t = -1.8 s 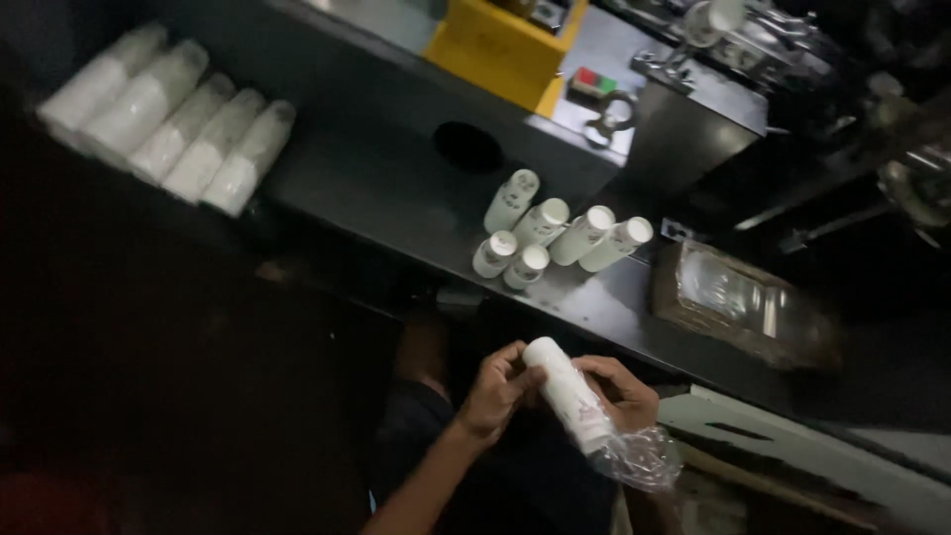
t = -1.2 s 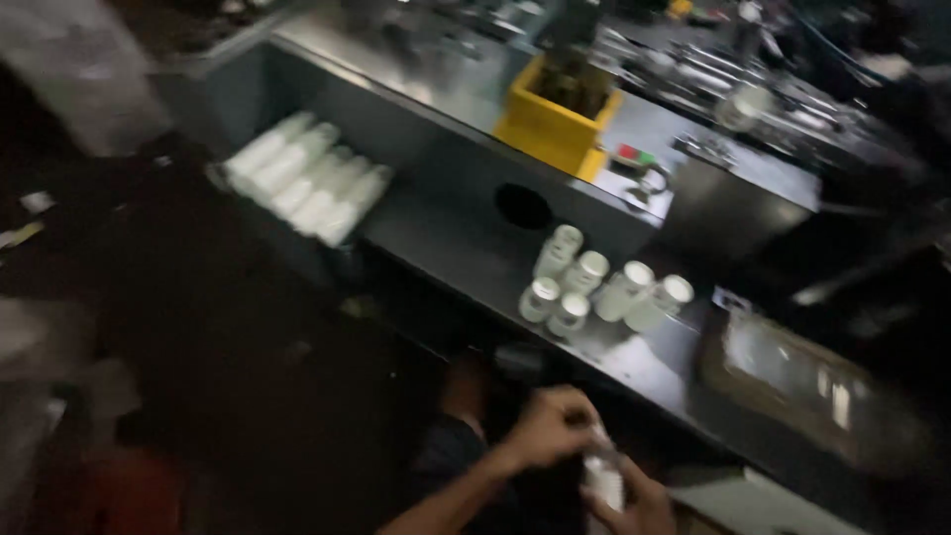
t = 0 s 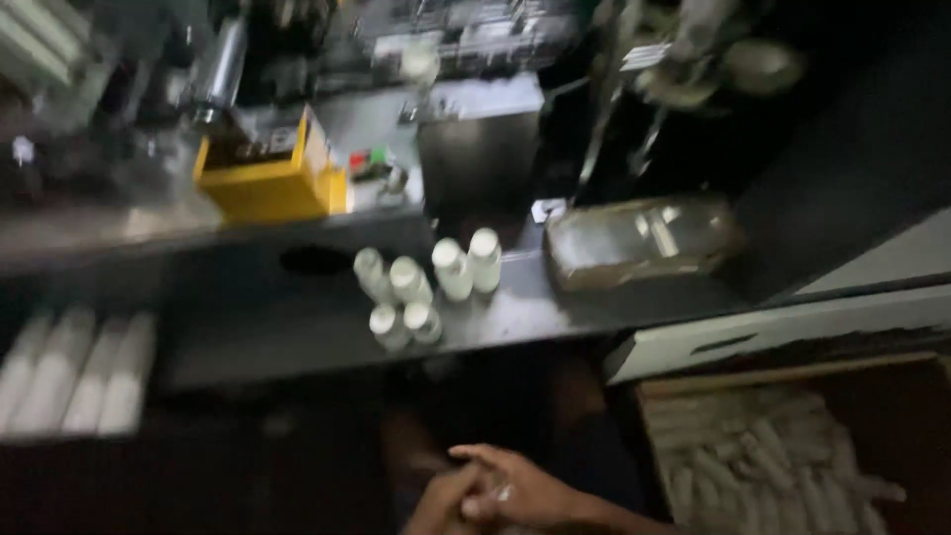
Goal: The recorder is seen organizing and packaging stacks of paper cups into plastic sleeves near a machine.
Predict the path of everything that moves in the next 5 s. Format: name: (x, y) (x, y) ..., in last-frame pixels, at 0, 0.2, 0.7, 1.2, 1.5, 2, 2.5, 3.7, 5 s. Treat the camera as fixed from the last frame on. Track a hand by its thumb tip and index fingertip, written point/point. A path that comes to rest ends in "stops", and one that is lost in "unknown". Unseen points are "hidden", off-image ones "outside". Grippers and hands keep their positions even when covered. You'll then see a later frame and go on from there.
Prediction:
sleeved stack of paper cups: (495, 495) (524, 521) (477, 472) (429, 407) (401, 357) (371, 324) (355, 332) (474, 495) (507, 477)
left hand: (491, 522)/(483, 469) (503, 517)/(481, 445) (458, 471)/(458, 446) (487, 445)/(472, 404) (461, 391)/(420, 357) (451, 378)/(440, 375) (452, 377)/(439, 371) (492, 405)/(516, 427) (538, 428)/(535, 426)
right hand: (474, 503)/(456, 450) (508, 505)/(508, 471) (559, 508)/(548, 471) (525, 385)/(521, 343) (460, 375)/(455, 332) (429, 337)/(426, 310) (421, 338)/(420, 305) (538, 421)/(520, 407) (537, 462)/(529, 423)

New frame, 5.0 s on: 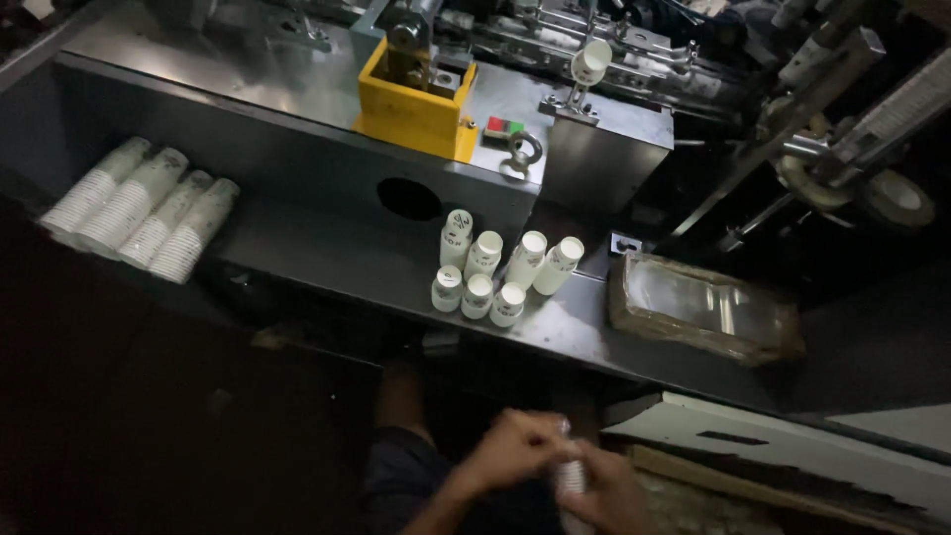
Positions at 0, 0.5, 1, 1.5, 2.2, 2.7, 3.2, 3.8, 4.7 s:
sleeved stack of paper cups: (196, 230) (196, 230) (196, 230) (196, 230) (196, 230) (190, 227) (523, 492) outside (513, 391)
stack of white paper cups: (507, 305) (507, 305) (527, 305) (503, 286) stops
left hand: (570, 453)/(564, 450) (501, 385)/(502, 371) (467, 377)/(466, 364) (461, 377)/(459, 362) (402, 325)/(392, 309) (187, 260)/(185, 261) (509, 509)/(513, 493) (518, 504)/(522, 484) (513, 439)/(499, 397)
right hand: (553, 485)/(558, 445) (605, 462)/(605, 438) (512, 321)/(529, 287) (495, 297)/(517, 266) (511, 307)/(523, 298) (533, 342)/(544, 325) (504, 484)/(498, 444) outside (547, 413)/(544, 379)

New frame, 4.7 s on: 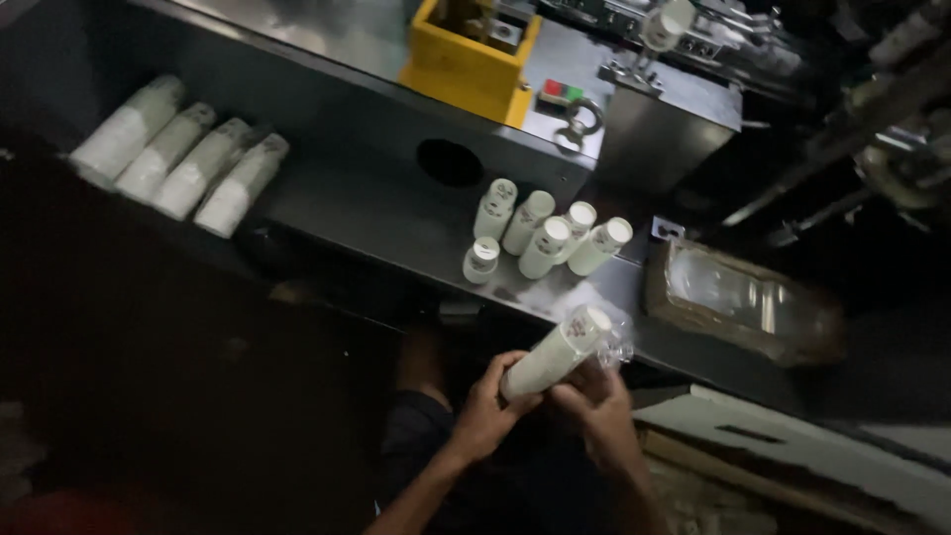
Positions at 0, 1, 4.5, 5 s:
sleeved stack of paper cups: (556, 354) (523, 250) (538, 521) hidden
left hand: (544, 402)/(532, 359) (513, 325)/(501, 313) (484, 440)/(481, 438) (546, 441)/(548, 415)
right hand: (583, 380)/(582, 347) (499, 282)/(512, 253) (574, 448)/(559, 436) outside/(580, 504)

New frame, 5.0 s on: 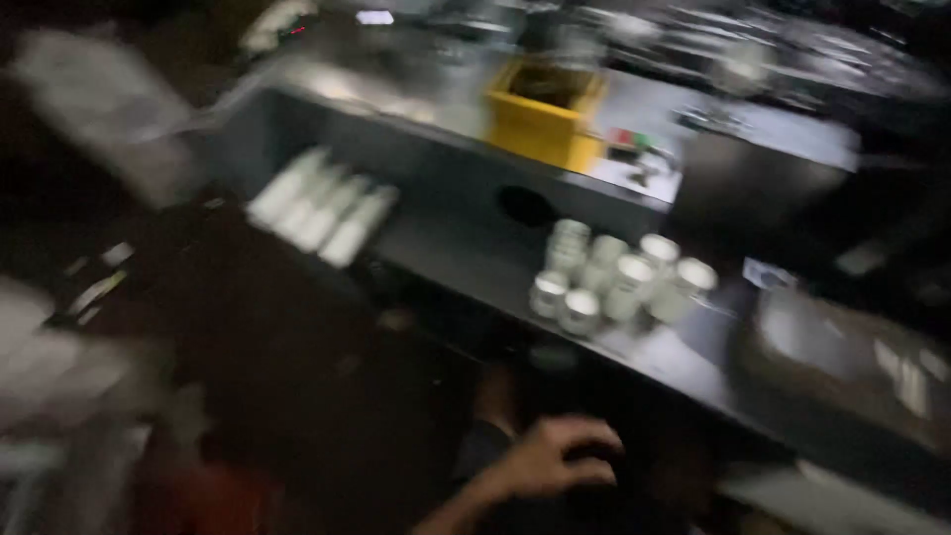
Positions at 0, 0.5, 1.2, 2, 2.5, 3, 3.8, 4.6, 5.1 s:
sleeved stack of paper cups: (358, 226) (359, 220) outside (631, 458) (653, 394) (643, 289) (683, 292) (650, 489) (668, 478)
short stack of paper cups: hidden hidden hidden hidden hidden hidden (569, 317) (581, 298) (581, 298)
left hand: (596, 464)/(599, 438) (327, 241)/(325, 244) (584, 494)/(579, 451) (592, 481)/(597, 444) (608, 424)/(593, 377) (584, 375)/(575, 357) (584, 373)/(569, 347) (593, 410)/(627, 432) (640, 475)/(643, 455)

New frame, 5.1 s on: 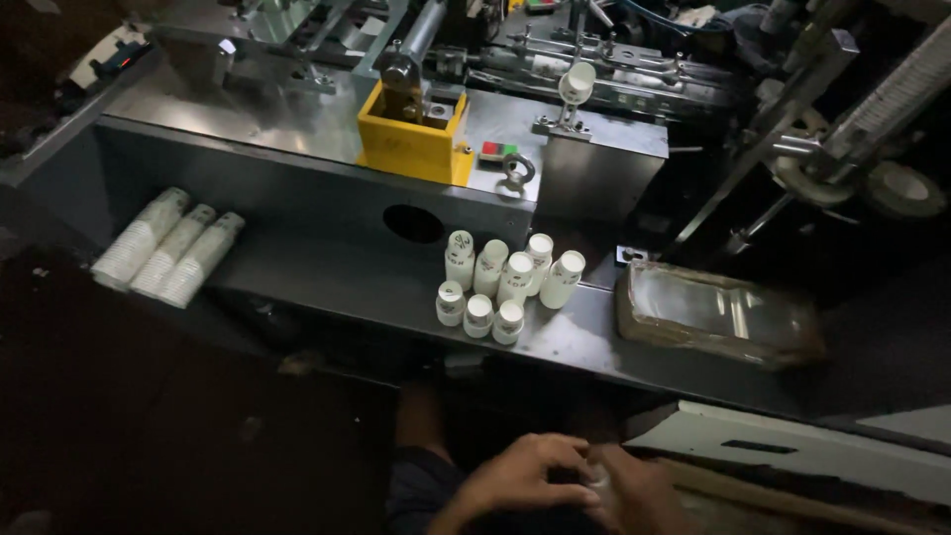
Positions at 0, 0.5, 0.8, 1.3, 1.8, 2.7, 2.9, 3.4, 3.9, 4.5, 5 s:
short stack of paper cups: (508, 322) (521, 333) (527, 324) hidden hidden hidden hidden hidden hidden hidden hidden
stack of white paper cups: (562, 279) (562, 279) (562, 279) (562, 279) (560, 307) (581, 325) (581, 325) (581, 325) (581, 325) (581, 325) (605, 391)
clear plastic sleeve: hidden hidden hidden hidden hidden (683, 301) (691, 297) (614, 411) (581, 428) (577, 318) (635, 392)
left hand: (583, 484)/(583, 464) (467, 322)/(437, 283) (447, 320)/(419, 287) (498, 352)/(462, 309) (525, 320)/(500, 273) (500, 409)/(486, 385) (594, 404)/(573, 352) (588, 399)/(579, 412) (590, 388)/(569, 398) (562, 334)/(559, 335) (553, 374)/(577, 382)
right hand: (588, 498)/(590, 451) (521, 360)/(546, 322) (507, 337)/(527, 309) (523, 330)/(544, 295) (539, 311)/(546, 264) (701, 305)/(704, 305) (724, 307)/(718, 300) (631, 415)/(638, 386) (577, 446)/(574, 432) (594, 325)/(589, 317) (599, 384)/(597, 370)

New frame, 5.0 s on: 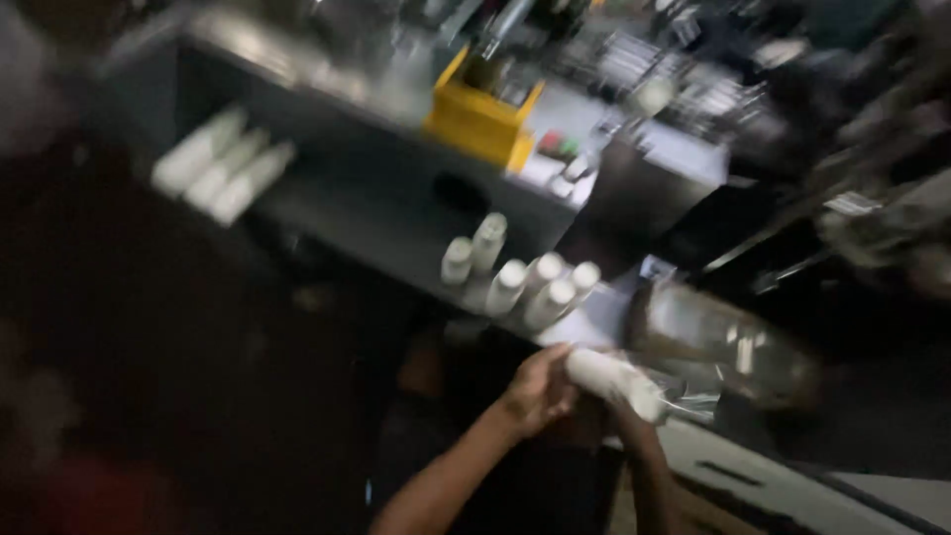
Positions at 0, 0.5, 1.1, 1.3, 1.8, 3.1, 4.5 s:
stack of white paper cups: (550, 303) (550, 303) (550, 303) (550, 303) (550, 303) (550, 303) (619, 431)
stack of white paper cups: (612, 382) (620, 447) hidden hidden hidden hidden hidden
clear plastic sleeve: (639, 391) (625, 454) hidden hidden hidden hidden hidden
clear plastic sleeve: hidden hidden (703, 330) (726, 329) (599, 406) (574, 286) (618, 430)
left hand: (567, 352)/(587, 366) (617, 455)/(614, 435) (477, 431)/(462, 411) (525, 454)/(519, 431) (595, 401)/(590, 402) (560, 289)/(557, 287) (584, 360)/(598, 375)
right hand: (603, 375)/(605, 361) (605, 465)/(620, 437) (731, 340)/(725, 344) (764, 344)/(755, 336) (642, 415)/(648, 392) (593, 284)/(596, 274) (583, 345)/(575, 343)

